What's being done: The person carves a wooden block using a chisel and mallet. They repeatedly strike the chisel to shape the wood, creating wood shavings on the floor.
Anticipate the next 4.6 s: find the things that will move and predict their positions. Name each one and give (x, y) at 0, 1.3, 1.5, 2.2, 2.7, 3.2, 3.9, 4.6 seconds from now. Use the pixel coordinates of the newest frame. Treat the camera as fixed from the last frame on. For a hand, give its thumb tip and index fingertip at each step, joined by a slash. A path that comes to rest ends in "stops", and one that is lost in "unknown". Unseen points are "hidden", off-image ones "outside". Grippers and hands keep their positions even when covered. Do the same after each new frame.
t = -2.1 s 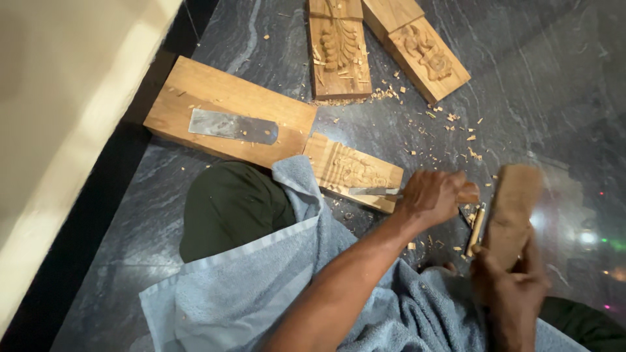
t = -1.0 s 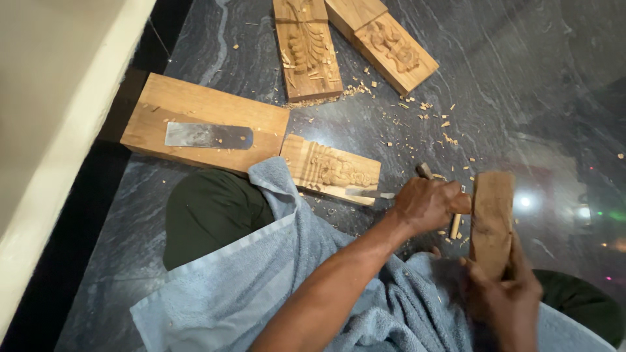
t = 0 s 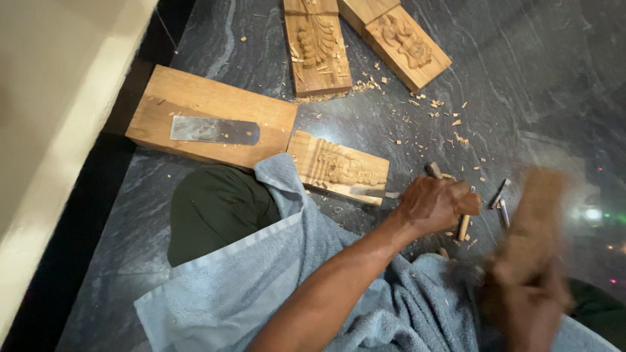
chisel with wooden handle: (415, 198) (411, 203) (399, 194) (418, 201) (412, 202) (410, 202) (418, 201) (412, 202)
wooden club mallet: (531, 230) (510, 241) (512, 235) (597, 295) (505, 233) (517, 233) (598, 277) (517, 230)
left hand: (458, 200)/(458, 195) (454, 209)/(457, 209) (447, 203)/(445, 195) (465, 206)/(463, 201) (464, 206)/(459, 201) stops
right hand: (502, 255)/(540, 239) (466, 264)/(501, 240) (469, 258)/(507, 235) (540, 270)/(594, 257) (476, 257)/(510, 232) (475, 257)/(495, 244) (485, 262)/(529, 237) (483, 258)/(506, 239)

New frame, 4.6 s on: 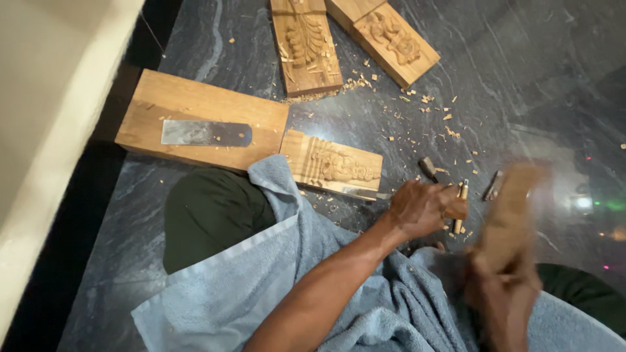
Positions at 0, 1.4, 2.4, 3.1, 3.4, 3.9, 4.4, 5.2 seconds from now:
chisel with wooden handle: (405, 199) (254, 152) (170, 243) (116, 289) (238, 171) (225, 182) (425, 166) (450, 222)
wooden club mallet: (509, 223) (441, 177) (441, 177) (441, 177) (441, 177) (441, 177) (444, 175) outside
blue towel: (318, 277) (372, 286) (360, 297) (353, 299) (346, 290) (345, 288) stops
left hand: (448, 206)/(449, 200) (337, 146)/(327, 124) (219, 258)/(205, 233) (168, 302)/(160, 246) (286, 201)/(284, 183) (277, 210)/(268, 191) (474, 183)/(494, 125) (479, 237)/(509, 211)
right hand: (476, 252)/(499, 232) (483, 256)/(494, 247) (482, 258)/(485, 256) (476, 250)/(481, 246) (413, 267)/(416, 265) (415, 269)/(424, 255) (433, 196)/(456, 174) (579, 305)/(580, 319)

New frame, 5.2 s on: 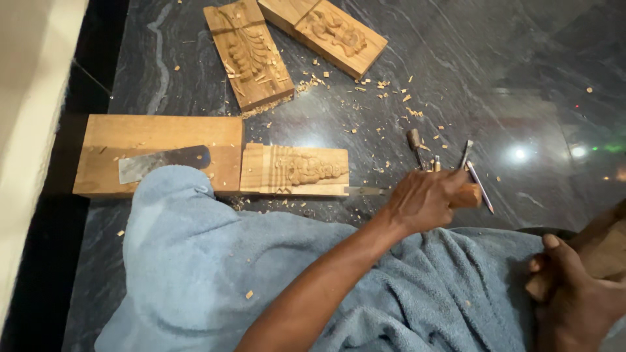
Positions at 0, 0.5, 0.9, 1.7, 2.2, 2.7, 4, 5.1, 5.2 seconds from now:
chisel with wooden handle: (413, 194) (402, 189) (412, 187) (404, 187) (395, 185) (408, 188) (390, 179) stops
wooden club mallet: (592, 251) (577, 235) (557, 214) (515, 202) (492, 194) (543, 196) (498, 187) (498, 190) (473, 195)
left hand: (444, 202)/(465, 170) (440, 198)/(445, 176) (451, 193)/(458, 177) (445, 189)/(456, 179) (432, 187)/(437, 177) (449, 195)/(474, 191) (428, 180)/(437, 175) (435, 178)/(433, 171) (438, 178)/(434, 171)
right hand: (549, 246)/(553, 260) (528, 243)/(540, 243) (521, 244)/(564, 231) (472, 229)/(495, 212) (467, 220)/(494, 192) (501, 219)/(557, 200) (462, 217)/(482, 194) (478, 208)/(498, 188) (458, 222)/(478, 189)

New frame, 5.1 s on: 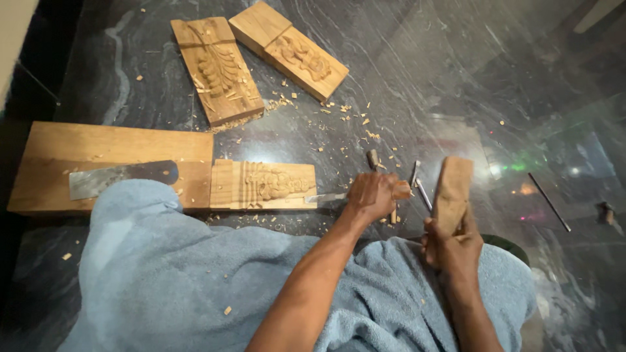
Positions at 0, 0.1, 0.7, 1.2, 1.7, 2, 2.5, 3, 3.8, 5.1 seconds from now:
chisel with wooden handle: (358, 195) (358, 193) (360, 192) (356, 195) (356, 189) (357, 190) (354, 192) (355, 190) (341, 190) (350, 185)
wooden club mallet: (450, 202) (429, 207) (447, 196) (475, 206) (433, 200) (430, 201) (435, 197) (445, 195) (418, 200) (468, 192)
left hand: (395, 192)/(394, 186) (398, 192)/(394, 186) (397, 191)/(407, 188) (394, 195)/(397, 191) (388, 189)/(391, 179) (391, 188)/(397, 179) (389, 187)/(393, 178) (392, 187)/(397, 184) (386, 184)/(391, 184) (386, 177)/(396, 175)
right hand: (434, 218)/(448, 201) (417, 232)/(432, 202) (430, 216)/(440, 204) (449, 225)/(473, 206) (422, 234)/(436, 201) (415, 224)/(429, 200) (420, 217)/(435, 198) (427, 216)/(439, 202) (411, 220)/(427, 195) (438, 217)/(461, 201)

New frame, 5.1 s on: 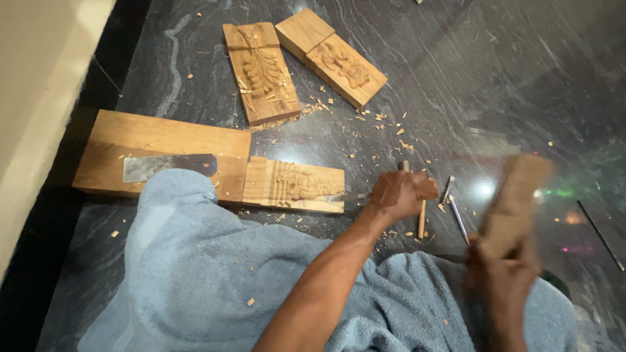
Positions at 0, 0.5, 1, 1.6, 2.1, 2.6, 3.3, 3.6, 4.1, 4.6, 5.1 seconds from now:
wooden club mallet: (511, 212) (516, 210) (484, 206) (456, 211) (465, 205) (449, 204) (502, 201) (496, 198) (463, 189) (468, 189) (444, 193)
left hand: (420, 189)/(431, 188) (431, 192)/(439, 187) (422, 192)/(426, 181) (423, 189)/(433, 185) (419, 187)/(430, 182) (419, 189)/(417, 182) (421, 191)/(435, 194) (426, 184)/(436, 174) (424, 184)/(433, 174) (416, 181)/(421, 170) (412, 182)/(422, 171)
right hand: (475, 235)/(501, 221) (476, 233)/(513, 211) (457, 230)/(478, 213) (441, 234)/(450, 217) (446, 229)/(458, 214) (439, 233)/(447, 208) (465, 217)/(490, 209) (461, 215)/(488, 204) (445, 215)/(462, 196) (448, 211)/(460, 198) (430, 220)/(439, 194)

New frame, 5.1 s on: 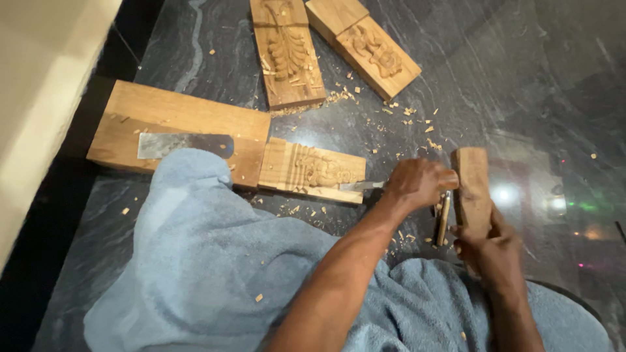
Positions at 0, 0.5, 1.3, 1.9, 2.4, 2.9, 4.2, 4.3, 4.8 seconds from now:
chisel with wooden handle: (398, 184) (393, 182) (423, 212) (406, 197) (403, 196) (395, 197) (408, 203) stops
wooden club mallet: (472, 202) (475, 194) (537, 209) (574, 233) (492, 224) (500, 228) (573, 240) (563, 239) (504, 228)
left hand: (436, 187)/(449, 177) (430, 183)/(449, 172) (462, 216)/(481, 226) (452, 200)/(454, 194) (443, 201)/(447, 197) (445, 200)/(440, 197) (457, 208)/(452, 203) (455, 210)/(457, 205) (446, 205)/(451, 198)
right hand: (453, 229)/(465, 203) (457, 219)/(473, 198) (502, 227)/(527, 211) (528, 251)/(554, 245) (468, 251)/(489, 235) (472, 250)/(497, 229) (515, 254)/(543, 252) (510, 250)/(538, 247) (472, 247)/(492, 231)

